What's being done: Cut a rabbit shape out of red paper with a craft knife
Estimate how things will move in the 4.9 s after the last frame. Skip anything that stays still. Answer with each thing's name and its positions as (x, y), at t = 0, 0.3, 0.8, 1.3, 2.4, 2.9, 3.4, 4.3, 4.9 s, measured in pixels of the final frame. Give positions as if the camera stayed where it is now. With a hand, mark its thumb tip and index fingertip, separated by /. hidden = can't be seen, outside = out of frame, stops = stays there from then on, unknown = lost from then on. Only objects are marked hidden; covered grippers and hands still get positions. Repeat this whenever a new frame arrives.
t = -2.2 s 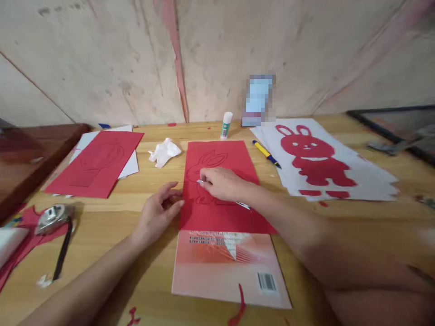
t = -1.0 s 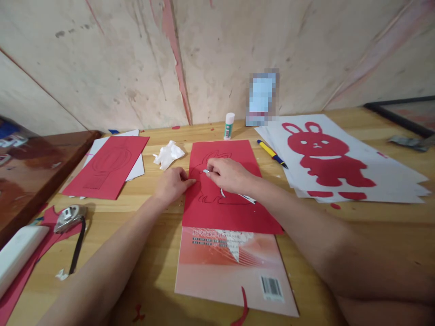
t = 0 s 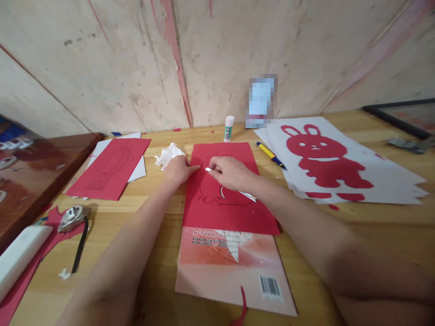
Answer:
red paper sheet with rabbit outline: (227, 186) (226, 185) (225, 183) (208, 187) (205, 184) stops
craft knife: (243, 194) (242, 194) (245, 192) (207, 174) (244, 239) (244, 243) (241, 244) (238, 246) (239, 247)
left hand: (199, 167)/(189, 168) (199, 162)/(191, 161) (191, 160)/(187, 165) (174, 181)/(169, 188) (208, 236)/(214, 219) stops
right hand: (211, 171)/(211, 173) (211, 172)/(212, 174) (210, 166)/(211, 169) (207, 176)/(213, 183) (219, 206)/(224, 211) (222, 211)/(225, 216) stops

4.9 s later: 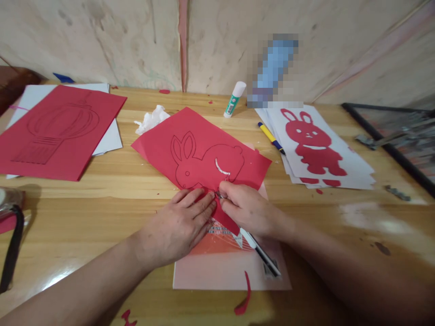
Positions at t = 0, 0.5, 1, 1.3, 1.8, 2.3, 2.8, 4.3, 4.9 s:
craft knife: (247, 235) (249, 236) (248, 237) (248, 239) (250, 240) (252, 240) (259, 241) (260, 239) (272, 238)
right hand: (225, 199)/(228, 202) (226, 199)/(229, 202) (225, 199)/(229, 203) (225, 201)/(227, 203) (226, 202)/(228, 206) (226, 203)/(226, 208) (229, 206)/(232, 210) (227, 205)/(228, 209) (231, 206)/(237, 210)

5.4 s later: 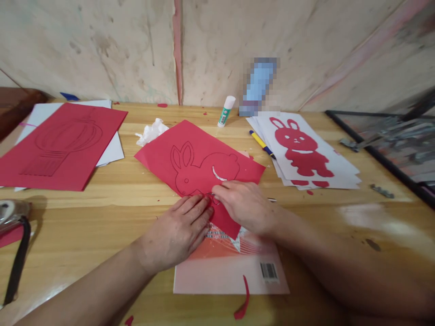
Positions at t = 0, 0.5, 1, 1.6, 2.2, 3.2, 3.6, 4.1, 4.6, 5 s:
craft knife: (271, 199) (273, 202) (273, 202) (276, 201) (281, 202) (218, 194) (208, 189) (207, 181) (204, 179) (208, 190)
right hand: (222, 195)/(220, 200) (224, 197)/(220, 202) (224, 199)/(218, 203) (222, 198)/(218, 201) (227, 199)/(222, 202) (228, 195)/(224, 198) (212, 191)/(214, 195) (208, 184)/(213, 188) (206, 182)/(211, 187) (210, 193)/(213, 196)

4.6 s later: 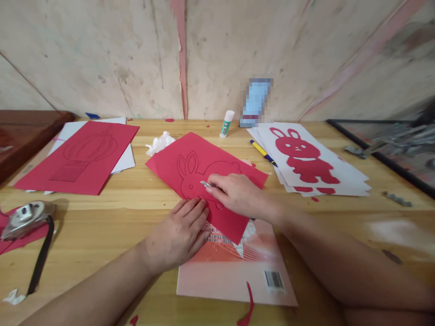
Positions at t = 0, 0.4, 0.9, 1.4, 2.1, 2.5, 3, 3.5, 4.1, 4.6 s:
craft knife: (207, 185) (210, 195) (209, 197) (257, 227) (257, 228) (258, 229) (261, 230) (266, 232) hidden hidden
right hand: (208, 187)/(213, 192) (212, 197)/(215, 201) (210, 198)/(212, 203) (210, 198)/(212, 203) (209, 199)/(209, 204) (210, 200)/(210, 204) (212, 201)/(211, 205) (214, 202)/(214, 207) (219, 205)/(217, 208) (223, 205)/(220, 209)

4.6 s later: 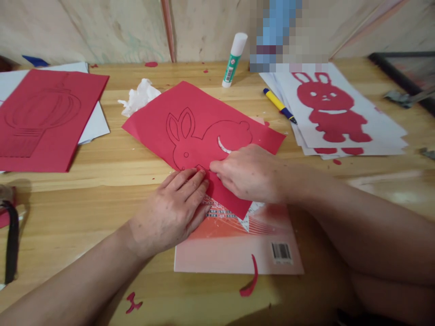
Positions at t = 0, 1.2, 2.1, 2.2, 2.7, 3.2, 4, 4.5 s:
red paper sheet with rabbit outline: (205, 141) (205, 146) (220, 157) (220, 157) (221, 159) (233, 161) stops
craft knife: hidden (209, 161) (243, 114) (244, 114) (249, 113) (265, 99) (276, 158) (277, 158)
left hand: (207, 205)/(211, 184) (208, 206)/(211, 184) (216, 228)/(227, 207) (217, 229)/(226, 208) (218, 232)/(227, 211) (214, 220)/(217, 199) (217, 221)/(211, 195) (217, 220)/(211, 197)
right hand: (225, 175)/(221, 179) (214, 164)/(219, 169) (228, 129)/(238, 117) (228, 128)/(239, 117) (245, 123)/(243, 116) (266, 102)/(267, 109) (218, 172)/(215, 181) (221, 173)/(215, 182)

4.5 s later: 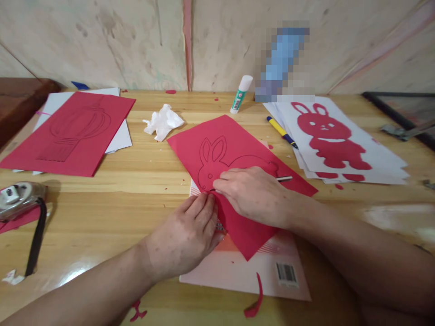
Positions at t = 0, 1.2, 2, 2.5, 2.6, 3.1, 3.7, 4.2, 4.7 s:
craft knife: (281, 178) (282, 175) (282, 168) (284, 166) (284, 167) (290, 167) (215, 184) (210, 186) (208, 190)
right hand: (229, 188)/(223, 196) (226, 190)/(222, 195) (229, 189)/(224, 194) (233, 190)/(228, 192) (234, 190)/(228, 191) (237, 191)/(231, 192) (226, 183)/(225, 190) (220, 188)/(219, 194) (226, 194)/(218, 197)

